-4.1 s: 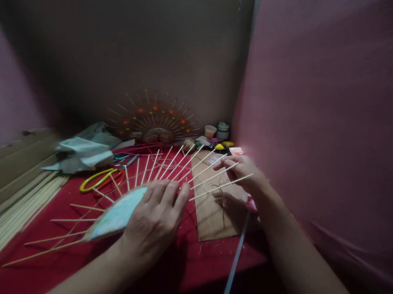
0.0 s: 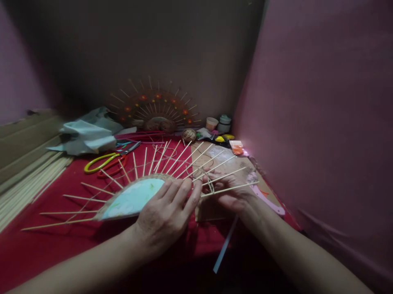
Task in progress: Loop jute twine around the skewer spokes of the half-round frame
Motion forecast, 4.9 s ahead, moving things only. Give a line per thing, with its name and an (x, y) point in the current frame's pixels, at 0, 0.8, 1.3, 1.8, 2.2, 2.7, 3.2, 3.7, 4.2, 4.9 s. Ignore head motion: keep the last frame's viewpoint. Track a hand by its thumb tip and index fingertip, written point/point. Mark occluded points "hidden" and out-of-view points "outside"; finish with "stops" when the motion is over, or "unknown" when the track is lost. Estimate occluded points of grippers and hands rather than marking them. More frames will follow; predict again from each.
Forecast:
half-round fan frame with skewer spokes: (140, 191) (138, 186) (144, 183) (146, 183) (151, 181) (144, 188) (127, 184) (193, 128) (151, 172) (132, 217)
strand of jute twine: (210, 185) (210, 185) (212, 186) (217, 181) (219, 182) (220, 175) (243, 159) (241, 136) (244, 82) (172, 177)
left hand: (191, 201)/(200, 184) (195, 182)/(196, 178) (203, 180)/(199, 185) (200, 180)/(199, 183) (205, 180)/(205, 183) (183, 192)/(188, 180) (185, 190)/(192, 172) (178, 144)/(184, 137) (189, 92)/(192, 90) (141, 166)/(144, 156)

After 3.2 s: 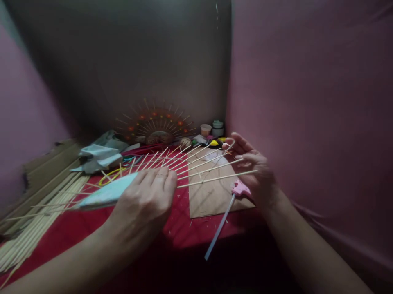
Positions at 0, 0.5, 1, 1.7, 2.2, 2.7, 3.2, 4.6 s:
half-round fan frame with skewer spokes: (120, 186) (160, 141) (129, 175) (135, 218) stops
strand of jute twine: (219, 158) (200, 141) (185, 107) (166, 182) (162, 183) (169, 180) (167, 178) (170, 170)
pink hot glue gun: (241, 189) (241, 189) (241, 189) (241, 189) (241, 189) (241, 189) (241, 189) (180, 152)
left hand: (164, 188)/(173, 174) (148, 154)/(156, 148) (146, 122)/(153, 118) (139, 175)/(142, 167) (139, 169)/(142, 167) (140, 165)/(141, 166) (139, 166)/(138, 170) (138, 168)/(139, 165)
right hand: (236, 157)/(235, 135) (223, 169)/(216, 155) (186, 180)/(192, 148) (179, 194)/(172, 188) (172, 196)/(166, 190) (181, 187)/(177, 183) (173, 212)/(161, 216) (175, 159)/(179, 169)

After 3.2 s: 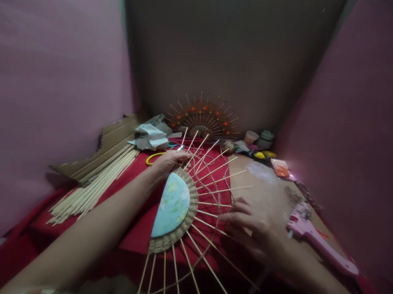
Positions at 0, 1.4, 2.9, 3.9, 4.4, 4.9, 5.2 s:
strand of jute twine: (226, 181) (222, 172) (216, 173) stops
pink hot glue gun: (305, 229) (252, 158) (226, 160) stops
right hand: (231, 225)/(216, 223) (246, 166)/(242, 176) (221, 165)/(225, 178) (221, 165)/(225, 178) (221, 166)/(227, 180) (222, 165)/(225, 178) (222, 166)/(229, 180)

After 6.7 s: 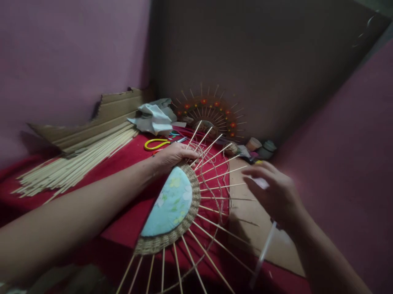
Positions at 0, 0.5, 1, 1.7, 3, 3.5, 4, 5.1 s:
strand of jute twine: (223, 173) (203, 156) (203, 157) (201, 156) (229, 176) (229, 178) stops
left hand: (203, 156)/(200, 160) (202, 156)/(199, 158) (201, 158)/(201, 157) (200, 152)/(199, 156) (200, 153)/(196, 154) (199, 148)/(198, 151) (202, 150)/(199, 154) (184, 171)/(182, 171)
right hand: (249, 177)/(243, 175) (206, 154)/(205, 157) (207, 153)/(205, 157) (203, 153)/(203, 156) (257, 166)/(253, 168) (270, 180)/(267, 183) (266, 184)/(264, 188) (265, 185)/(263, 191)

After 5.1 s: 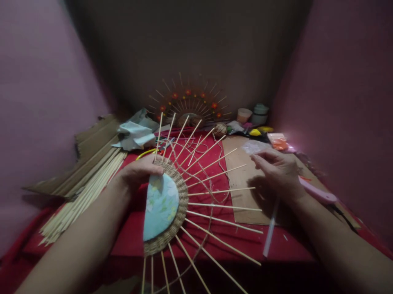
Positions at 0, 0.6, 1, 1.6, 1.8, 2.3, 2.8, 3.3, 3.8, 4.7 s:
half-round fan frame with skewer spokes: (168, 206) (184, 196) (181, 193) (151, 182) (130, 179) (128, 203) (134, 210) (140, 216) stops
strand of jute twine: (219, 162) (203, 158) (207, 149) (229, 120) (217, 116) (221, 105) (222, 91) (224, 96) (226, 96) (226, 108)
left hand: (166, 175)/(169, 174) (187, 167)/(186, 167) (189, 154)/(185, 154) (162, 134)/(160, 129) (130, 117)/(130, 113) (138, 143)/(139, 135) unknown
right hand: (254, 155)/(254, 161) (217, 165)/(219, 161) (216, 160)/(215, 165) (256, 142)/(254, 133) (253, 149)/(250, 152) (266, 88)/(263, 97) (244, 61)/(244, 71) (261, 54)/(255, 69) (262, 77)/(266, 84) (258, 102)/(252, 106)

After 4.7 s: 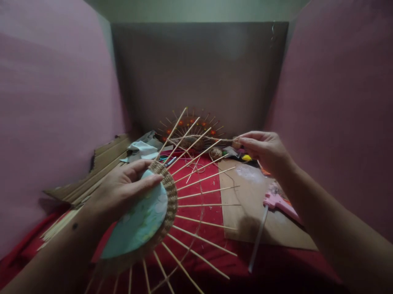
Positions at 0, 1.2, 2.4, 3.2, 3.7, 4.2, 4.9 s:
half-round fan frame with skewer spokes: (146, 217) (156, 181) (175, 183) stops
strand of jute twine: (218, 140) (201, 156) (227, 183) (227, 194) (231, 190) (227, 188) (232, 178)
left hand: (164, 178)/(164, 167) (169, 146)/(168, 138) (192, 172)/(193, 171) (204, 189)/(202, 197) (200, 193)/(199, 199) (201, 194)/(198, 200) (202, 199)/(199, 205)
right hand: (239, 139)/(236, 140) (217, 189)/(211, 192) (219, 238)/(221, 247) (236, 186)/(236, 191) (257, 181)/(248, 179) (205, 173)/(203, 173) (237, 155)/(238, 159)

